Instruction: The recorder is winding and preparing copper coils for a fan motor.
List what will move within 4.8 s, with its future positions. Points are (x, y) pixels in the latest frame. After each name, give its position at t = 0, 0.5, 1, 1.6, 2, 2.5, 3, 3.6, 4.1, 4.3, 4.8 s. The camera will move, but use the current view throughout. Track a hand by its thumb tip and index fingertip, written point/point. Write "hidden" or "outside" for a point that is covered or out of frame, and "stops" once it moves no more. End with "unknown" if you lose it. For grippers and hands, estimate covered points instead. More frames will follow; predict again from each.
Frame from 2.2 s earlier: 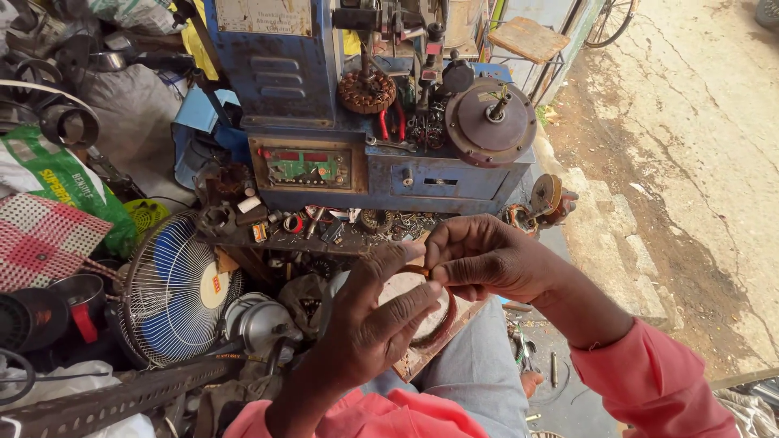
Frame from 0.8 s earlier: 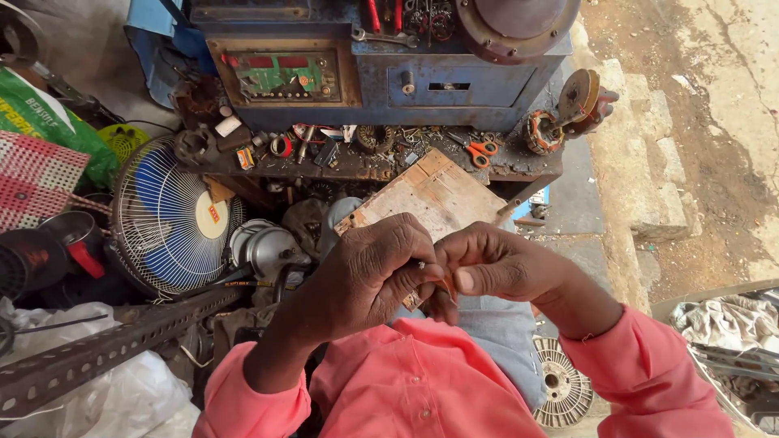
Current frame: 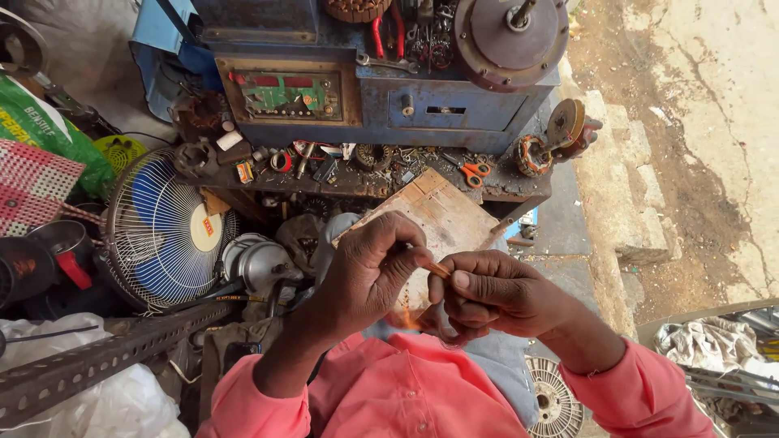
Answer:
copper wire coil: (426, 298) (414, 302) (412, 311) (408, 312) (412, 313) (414, 317) (417, 311) (431, 314) (480, 310) (474, 291) (461, 282)
left hand: (429, 255)/(414, 245) (413, 229)/(398, 228) (433, 254)/(433, 271) (429, 251)/(426, 267) (426, 247)/(419, 265) (426, 243)/(422, 263) (438, 256)/(430, 256) (450, 274)/(442, 273) (523, 279)/(513, 275) (504, 270)/(500, 236) (391, 333)/(406, 293)
right hand: (462, 272)/(441, 300) (447, 299)/(439, 318) (440, 280)/(438, 270) (420, 293)/(423, 269) (426, 288)/(408, 274) (423, 284)/(420, 272) (445, 275)/(445, 270) (448, 296)/(447, 289) (505, 295)/(507, 285) (504, 272)/(504, 266) (547, 232)/(543, 230)

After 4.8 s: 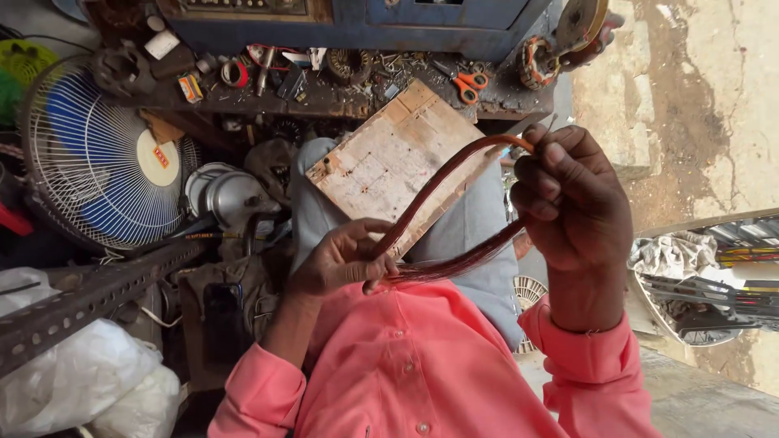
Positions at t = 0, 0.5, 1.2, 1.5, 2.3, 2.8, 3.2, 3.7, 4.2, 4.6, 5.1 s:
copper wire coil: (456, 213) (430, 200) (466, 179) (519, 167) (569, 244) (566, 270) (538, 263) (524, 280) stops
left hand: (377, 269)/(393, 226) (314, 235)/(333, 200) (323, 196)/(351, 164) (380, 224)/(397, 155) (452, 262)/(473, 241) (464, 299)/(481, 267) (427, 279)/(444, 241) (583, 242)/(592, 216) (588, 233)/(591, 227) (589, 223)/(589, 215) (576, 222)/(582, 212)
right hand: (563, 151)/(559, 149) (589, 137)/(586, 138) (623, 116)/(628, 129) (676, 104)/(671, 113) (725, 203)/(728, 203) (689, 243)/(686, 250) (654, 236)/(655, 233) (600, 252)/(602, 248) (579, 255)/(584, 250) (578, 248)/(580, 241) (579, 235)/(582, 229)

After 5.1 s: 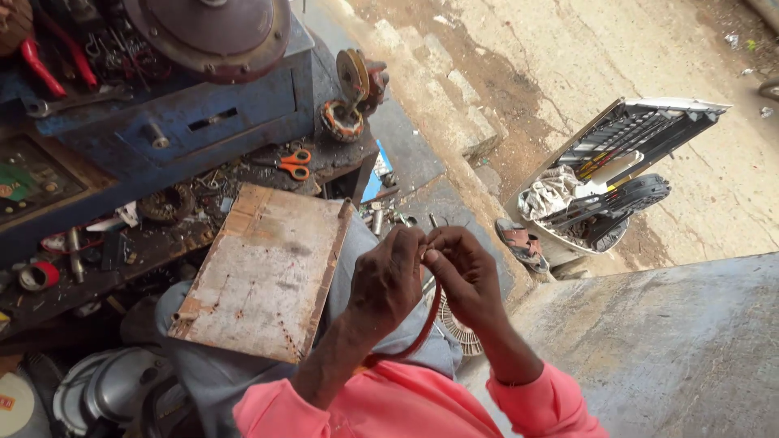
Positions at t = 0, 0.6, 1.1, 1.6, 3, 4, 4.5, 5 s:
copper wire coil: (411, 322) (405, 324) (409, 327) (411, 323) (385, 327) (404, 318) (409, 323) (404, 329)
left hand: (420, 247)/(418, 239) (423, 249)/(417, 240) (427, 257)/(420, 248) (435, 263)/(428, 257) (398, 277)/(398, 255) (415, 287)/(412, 271) (407, 284)/(399, 278) (401, 292)/(394, 288)
right hand: (433, 254)/(433, 246) (433, 279)/(433, 269) (434, 266)/(438, 263) (435, 271)/(431, 266) (408, 271)/(411, 249) (425, 274)/(423, 252) (424, 281)/(419, 255) (415, 288)/(416, 270)

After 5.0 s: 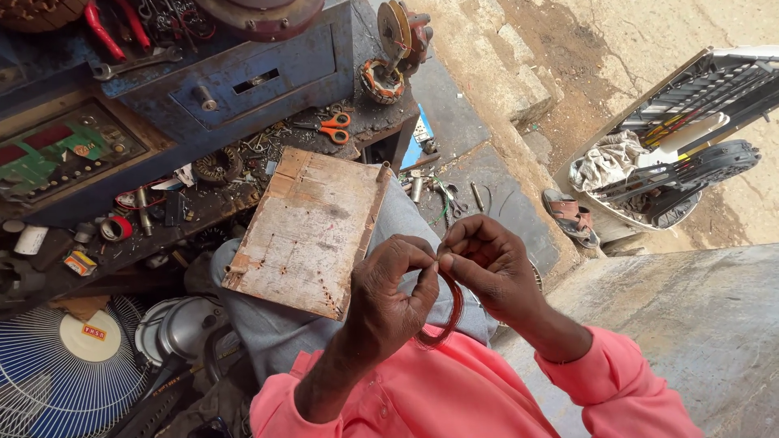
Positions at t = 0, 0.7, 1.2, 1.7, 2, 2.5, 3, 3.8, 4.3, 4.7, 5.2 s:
copper wire coil: (436, 304) (425, 309) (416, 310) (419, 327) (416, 326) (418, 333) (416, 326) (417, 328) (416, 335) (414, 337) (408, 326)
left hand: (433, 267)/(426, 262) (425, 271)/(411, 253) (415, 277)/(393, 269) (414, 290)/(406, 282) (405, 312)/(409, 273) (405, 301)/(399, 286) (409, 295)/(400, 285) (409, 291)/(401, 286) (401, 297)/(395, 294) (404, 296)/(399, 298) (405, 286)/(401, 288)
right hand: (449, 263)/(451, 244) (439, 277)/(445, 247) (436, 281)/(423, 269) (421, 293)/(421, 290) (421, 292)/(419, 289) (412, 297)/(419, 283) (424, 290)/(424, 288) (429, 288)/(419, 298) (414, 302)/(418, 286) (418, 293)/(419, 283) (421, 290)/(426, 275)

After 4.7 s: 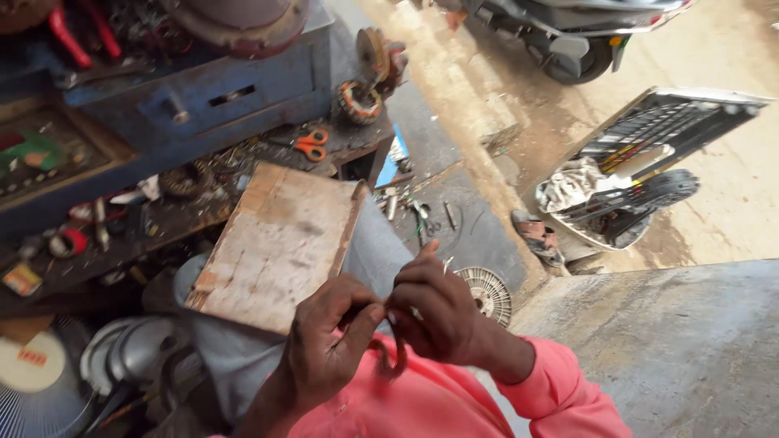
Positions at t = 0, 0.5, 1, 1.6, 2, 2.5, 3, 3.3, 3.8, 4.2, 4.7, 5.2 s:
copper wire coil: (389, 347) (383, 335) (384, 338) (380, 335) (382, 338) (383, 332) (381, 330) (383, 338) (375, 333) (389, 344) (396, 344) (403, 334)
left hand: (380, 305)/(375, 308) (382, 296)/(378, 298) (384, 297)/(382, 299) (381, 296)/(377, 302) (379, 302)/(381, 303) (374, 305)/(375, 307) (373, 317)/(370, 316) (369, 319)/(367, 319) (371, 327)/(359, 322) (376, 331)/(365, 325) (385, 334)/(377, 323) (392, 340)/(382, 323)
right hand: (394, 303)/(395, 293) (398, 300)/(403, 284) (392, 296)/(396, 286) (387, 302)/(389, 286) (388, 297)/(395, 286) (403, 304)/(403, 300) (416, 296)/(411, 293) (414, 299)/(413, 292) (410, 314)/(402, 313) (407, 318)/(398, 307) (391, 303)/(390, 296) (428, 313)/(428, 318)

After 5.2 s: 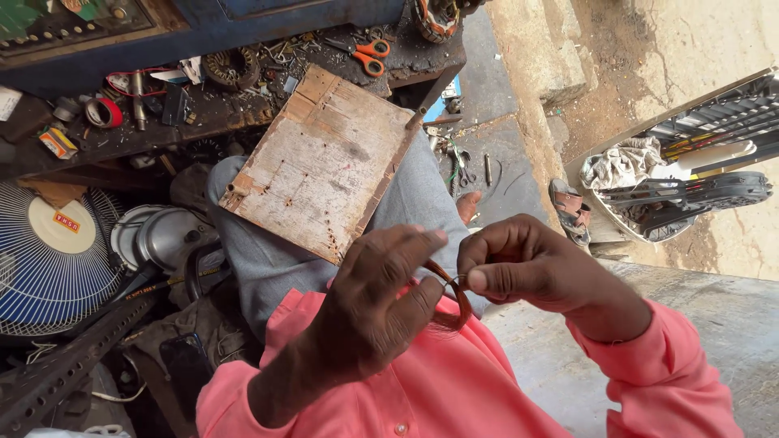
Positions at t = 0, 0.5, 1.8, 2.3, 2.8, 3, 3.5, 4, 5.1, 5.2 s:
copper wire coil: (446, 296) (452, 300) (462, 299) (449, 296) (460, 303) (464, 302) (465, 307) (459, 308) (454, 314) (453, 312)
left hand: (436, 299)/(430, 280) (449, 317)/(442, 295) (460, 271)/(449, 266) (446, 273)/(442, 248) (457, 271)/(449, 260) (457, 270)/(454, 259) (457, 309)/(468, 273) (460, 302)/(458, 279) (447, 302)/(447, 294) (440, 300)/(441, 294)
right hand: (474, 279)/(471, 284) (477, 273)/(469, 282) (470, 284)/(465, 269) (468, 277)/(461, 277) (470, 276)/(469, 277) (468, 275)/(467, 276) (472, 275)/(470, 281) (468, 277)/(474, 264) (460, 289)/(463, 279) (461, 290)/(463, 279)

